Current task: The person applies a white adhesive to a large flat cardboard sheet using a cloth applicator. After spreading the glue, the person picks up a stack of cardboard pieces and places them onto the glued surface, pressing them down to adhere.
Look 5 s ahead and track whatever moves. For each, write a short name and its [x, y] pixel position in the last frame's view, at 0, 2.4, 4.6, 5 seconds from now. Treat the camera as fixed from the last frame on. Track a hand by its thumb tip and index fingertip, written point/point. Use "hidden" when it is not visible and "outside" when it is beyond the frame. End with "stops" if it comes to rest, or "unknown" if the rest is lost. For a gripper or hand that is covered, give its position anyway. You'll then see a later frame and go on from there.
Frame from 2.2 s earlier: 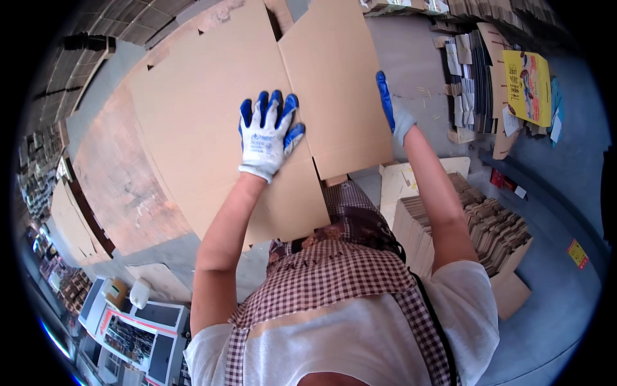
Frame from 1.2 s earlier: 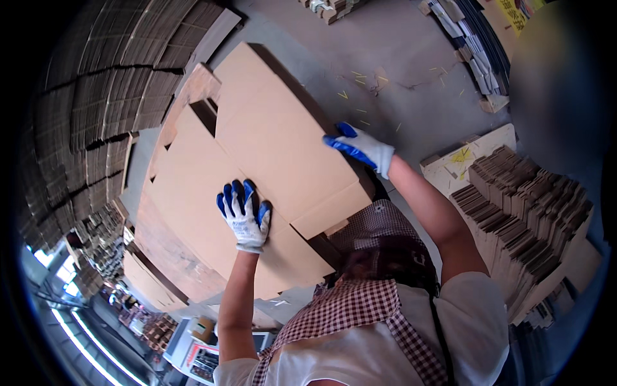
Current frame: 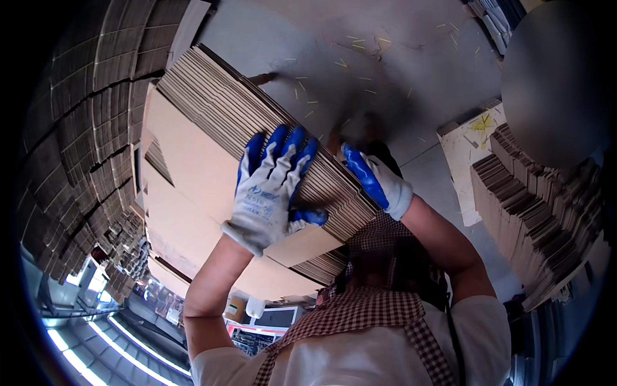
stack of flat brown cardboard box blanks: [246, 174] [237, 182] [231, 191] [231, 190]
left hand: [323, 213]/[308, 141] [316, 219]/[307, 149] [263, 250]/[241, 207] [259, 249]/[236, 204]
right hand: [342, 171]/[332, 153] [344, 164]/[345, 165] [346, 161]/[341, 149] [340, 162]/[338, 149]

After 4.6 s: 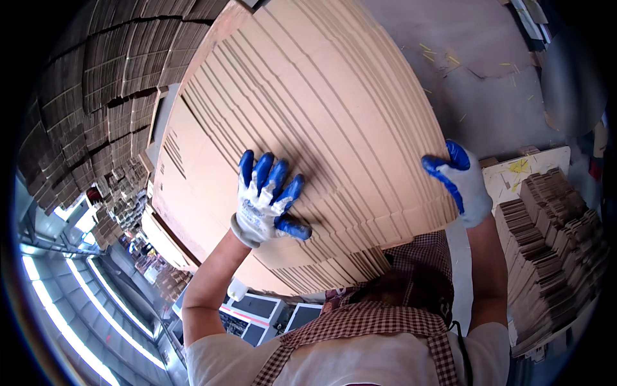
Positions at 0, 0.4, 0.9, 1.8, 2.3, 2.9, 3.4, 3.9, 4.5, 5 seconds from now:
stack of flat brown cardboard box blanks: [294, 154] [296, 152] [301, 149] [314, 137] [321, 133] [321, 129] [327, 130] [327, 133] [328, 128] [327, 127]
left hand: [311, 235]/[305, 176] [305, 233]/[295, 171] [322, 233]/[315, 167] [385, 228]/[404, 154] [416, 208]/[429, 138] [394, 219]/[421, 150] [398, 223]/[418, 151] [411, 210]/[432, 140] [404, 208]/[424, 140] [409, 200]/[426, 136]
right hand: [431, 160]/[426, 147] [427, 159]/[424, 145] [422, 164]/[420, 149] [416, 158]/[412, 151] [424, 152]/[410, 154] [430, 154]/[420, 159] [431, 151]/[412, 153] [430, 153]/[423, 155] [436, 154]/[431, 154] [431, 151]/[426, 149]

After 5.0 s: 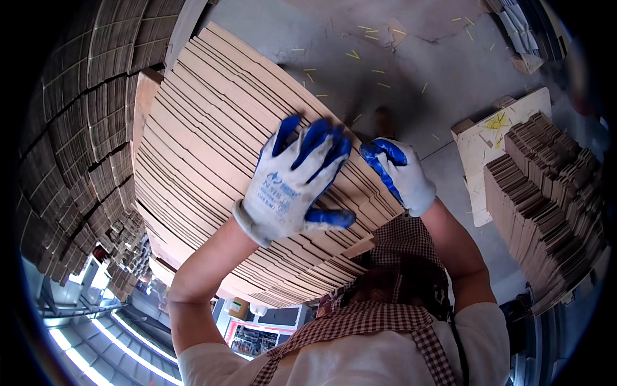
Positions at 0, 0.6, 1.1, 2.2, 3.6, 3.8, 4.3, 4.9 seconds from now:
stack of flat brown cardboard box blanks: [249, 169] [246, 167] [252, 169] [248, 176] [244, 181] [243, 182] [249, 181] [249, 187]
left hand: [346, 217]/[348, 146] [338, 176]/[348, 139] [319, 182]/[336, 148] [307, 188]/[327, 153] [325, 192]/[341, 187] [324, 191]/[338, 188] [325, 197]/[343, 184] [317, 197]/[334, 177]
right hand: [369, 153]/[364, 152] [370, 153]/[366, 154] [361, 171]/[355, 164] [359, 175]/[359, 162] [356, 179]/[369, 142] [357, 178]/[369, 141] [362, 175]/[363, 152] [360, 180]/[371, 139]

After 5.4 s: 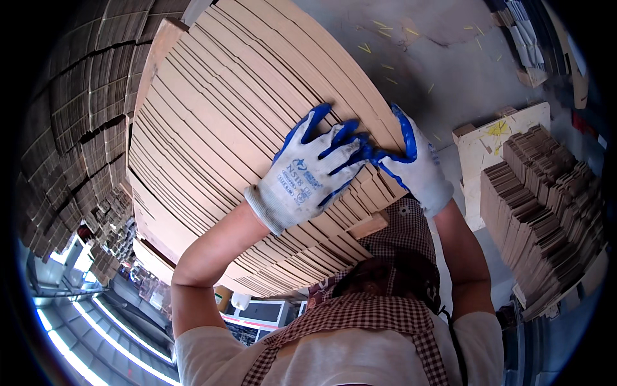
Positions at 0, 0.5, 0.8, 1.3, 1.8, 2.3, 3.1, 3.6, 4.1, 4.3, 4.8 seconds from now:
left hand: [339, 171]/[359, 158] [352, 184]/[374, 171] [311, 153]/[339, 134] [329, 151]/[359, 146] [364, 158]/[370, 135] [355, 166]/[369, 138] [342, 180]/[358, 168] [347, 178]/[360, 170] [343, 196]/[368, 178] [345, 166]/[367, 158] [352, 164]/[365, 160]
right hand: [379, 157]/[392, 108] [378, 159]/[398, 102] [372, 159]/[398, 99] [371, 160]/[397, 99] [373, 162]/[398, 101] [371, 166]/[398, 105] [371, 168]/[398, 106] [371, 168]/[398, 106] [383, 162]/[395, 111] [382, 160]/[395, 111] [383, 153]/[398, 110]

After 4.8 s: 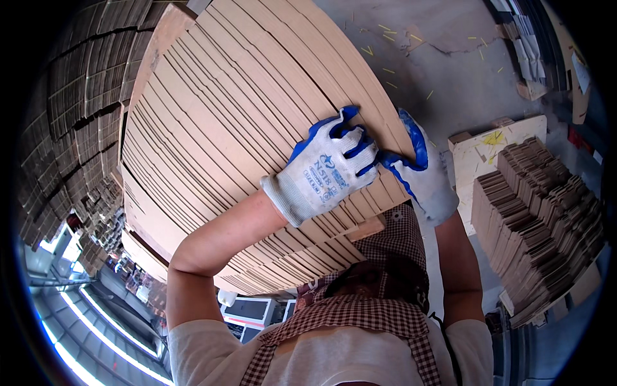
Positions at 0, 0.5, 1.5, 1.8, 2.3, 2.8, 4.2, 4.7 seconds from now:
stack of flat brown cardboard box blanks: [258, 150] [257, 149] [259, 148] [255, 153] [259, 162] [252, 164] [252, 168] [250, 170]
left hand: [351, 166]/[365, 162] [342, 172]/[361, 155] [362, 155]/[377, 151] [359, 162]/[375, 155] [293, 169]/[316, 150] [328, 175]/[347, 166] [318, 196]/[333, 183] [332, 185]/[343, 180]
right hand: [383, 156]/[401, 114] [388, 154]/[399, 116] [397, 148]/[392, 121] [397, 146]/[392, 118] [362, 171]/[404, 117] stops

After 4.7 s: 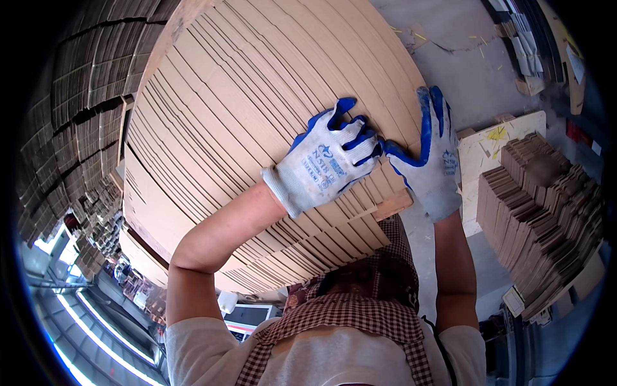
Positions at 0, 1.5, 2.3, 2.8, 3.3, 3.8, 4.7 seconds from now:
stack of flat brown cardboard box blanks: [270, 143] [268, 148] [271, 152] [271, 155] [269, 158] [263, 162] [268, 169]
left hand: [355, 161]/[367, 155] [334, 201]/[345, 155] [308, 196]/[321, 161] [326, 209]/[343, 156] [327, 215]/[337, 160] [316, 211]/[326, 164] [303, 205]/[316, 157]
right hand: [386, 146]/[426, 90] [369, 162]/[399, 104] [363, 167]/[395, 107] [356, 172]/[378, 113] unknown

